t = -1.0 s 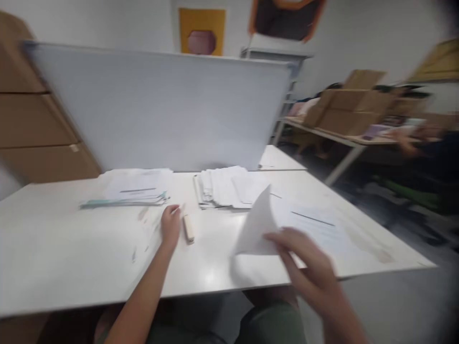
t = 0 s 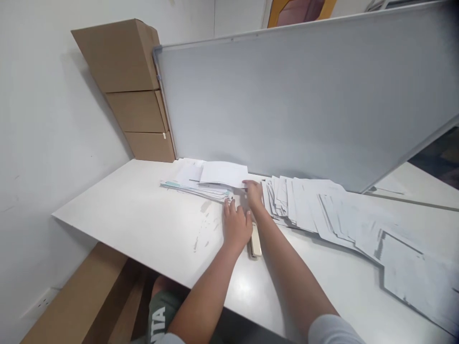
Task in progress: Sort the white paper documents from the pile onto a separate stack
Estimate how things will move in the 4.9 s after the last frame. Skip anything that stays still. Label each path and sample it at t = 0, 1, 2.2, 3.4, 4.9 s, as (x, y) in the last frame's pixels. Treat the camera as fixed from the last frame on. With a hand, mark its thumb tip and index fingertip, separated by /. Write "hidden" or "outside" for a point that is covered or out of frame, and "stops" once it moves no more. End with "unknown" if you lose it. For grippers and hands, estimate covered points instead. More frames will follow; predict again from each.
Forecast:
white paper document: (224, 174) (213, 167) stops
white paper document: (423, 279) (423, 279) (455, 272) outside (283, 253)
left hand: (247, 212)/(245, 209) (238, 199)/(239, 200) (247, 203)/(245, 202) (253, 204)/(254, 197) (287, 270)/(260, 234)
right hand: (246, 179)/(240, 179) (254, 182)/(257, 171) outside outside (370, 290)/(352, 260)

